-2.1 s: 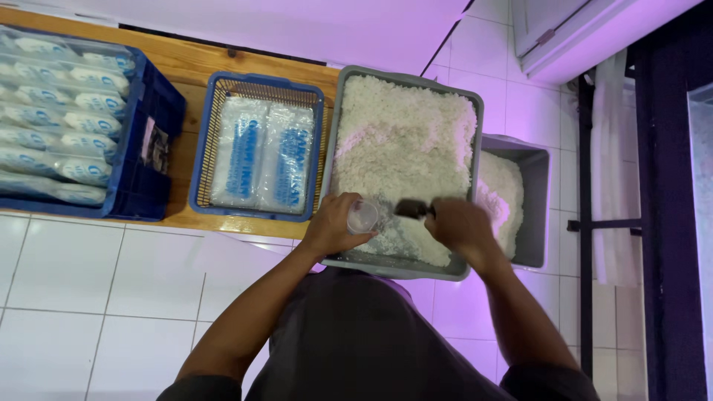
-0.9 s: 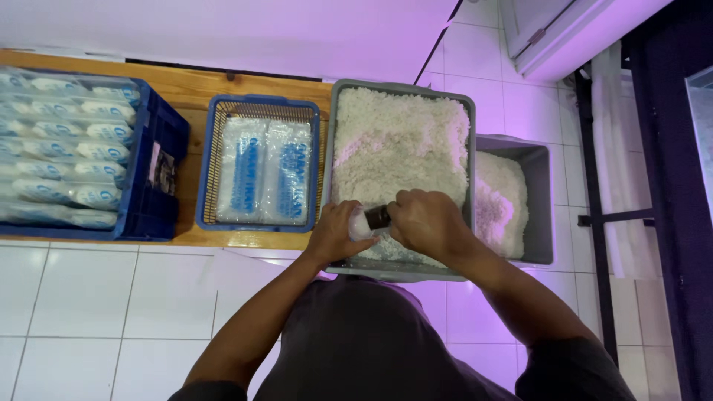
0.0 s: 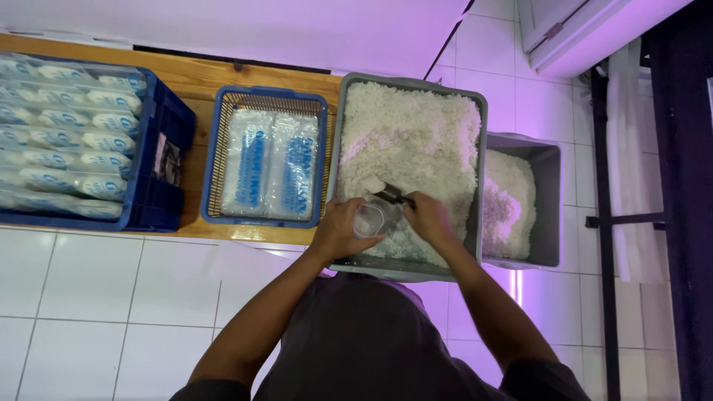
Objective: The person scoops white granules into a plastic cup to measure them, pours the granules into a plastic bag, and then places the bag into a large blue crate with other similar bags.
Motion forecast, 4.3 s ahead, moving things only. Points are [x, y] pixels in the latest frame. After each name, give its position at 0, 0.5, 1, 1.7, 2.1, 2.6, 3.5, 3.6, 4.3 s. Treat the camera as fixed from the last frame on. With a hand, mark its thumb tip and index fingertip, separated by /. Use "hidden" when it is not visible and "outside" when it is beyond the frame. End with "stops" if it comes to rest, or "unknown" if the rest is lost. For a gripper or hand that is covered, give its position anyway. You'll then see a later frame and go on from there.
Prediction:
black scoop: [388, 193] [387, 213] [419, 222] [400, 198] [393, 210] [417, 239] [406, 201] [420, 198] [422, 213]
right hand: [403, 207]/[406, 199] [406, 220]/[416, 217] [434, 245]/[441, 237] [419, 211]/[416, 206] [409, 223]/[418, 213] [431, 245]/[443, 250] [428, 214]/[426, 206] [444, 209]/[443, 199] [436, 228]/[447, 229]

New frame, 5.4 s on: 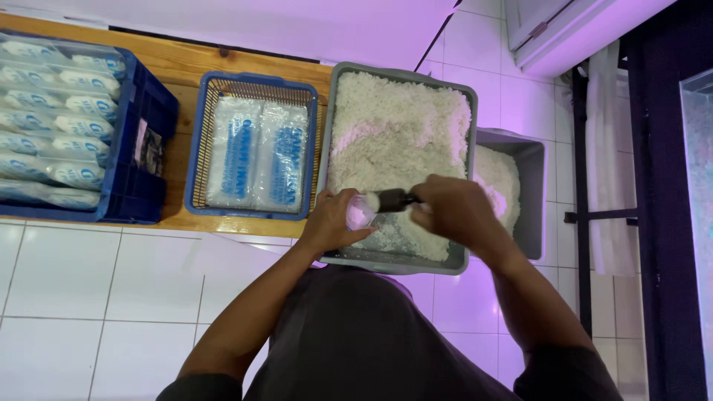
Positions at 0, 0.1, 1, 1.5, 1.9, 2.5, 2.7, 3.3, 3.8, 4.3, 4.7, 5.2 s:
black scoop: [391, 200] [380, 206] [366, 187] [403, 196] [377, 210] [451, 250] [437, 247] [456, 250] stops
clear plastic bag with blue print: [360, 212] [357, 212] [359, 213] [361, 212] [358, 214] [357, 215] [349, 214] [381, 208] [393, 189] [375, 173] [388, 175] [385, 184]
left hand: [370, 232]/[357, 196] [370, 232]/[357, 194] [371, 234]/[357, 195] [368, 235]/[355, 197] [369, 233]/[356, 196] [365, 233]/[352, 200] [358, 226]/[345, 197] [399, 214]/[375, 179] [404, 223]/[399, 189] [392, 187]/[386, 165] [401, 196]/[388, 172] [410, 212]/[394, 190]
right hand: [414, 205]/[421, 203] [395, 209]/[409, 209] [369, 200]/[380, 201] [426, 207]/[428, 198] [392, 214]/[408, 216] [470, 258]/[472, 267] [450, 249]/[447, 257] [360, 254]/[387, 194] [386, 233]/[381, 217] [392, 227]/[389, 225] [403, 215]/[407, 237] [422, 222]/[398, 209]

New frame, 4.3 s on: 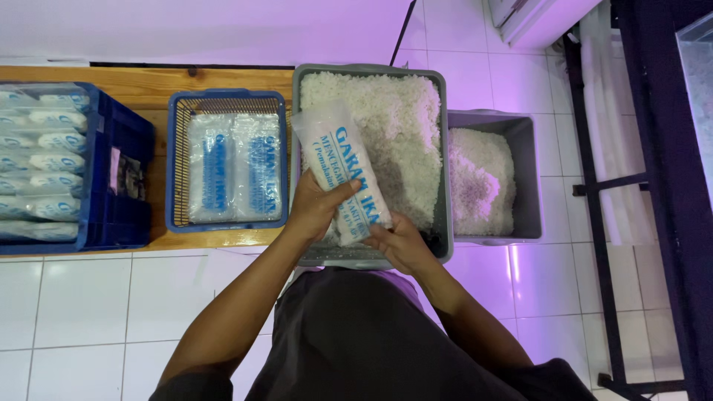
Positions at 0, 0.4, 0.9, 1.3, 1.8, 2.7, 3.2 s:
clear plastic bag with blue print: [342, 173] [350, 173] [354, 182] [364, 194] [362, 192] [362, 202] [367, 211]
left hand: [360, 185]/[352, 163] [369, 192]/[354, 170] [380, 207]/[363, 187] [378, 219]/[375, 196] [372, 230]/[362, 193] [374, 223]/[373, 212] [373, 230]/[373, 203]
right hand: [365, 224]/[364, 222] [368, 211]/[373, 233] [398, 215]/[371, 205] [362, 252]/[363, 230] [361, 237]/[361, 230] [374, 230]/[376, 238] [369, 239]/[373, 194]

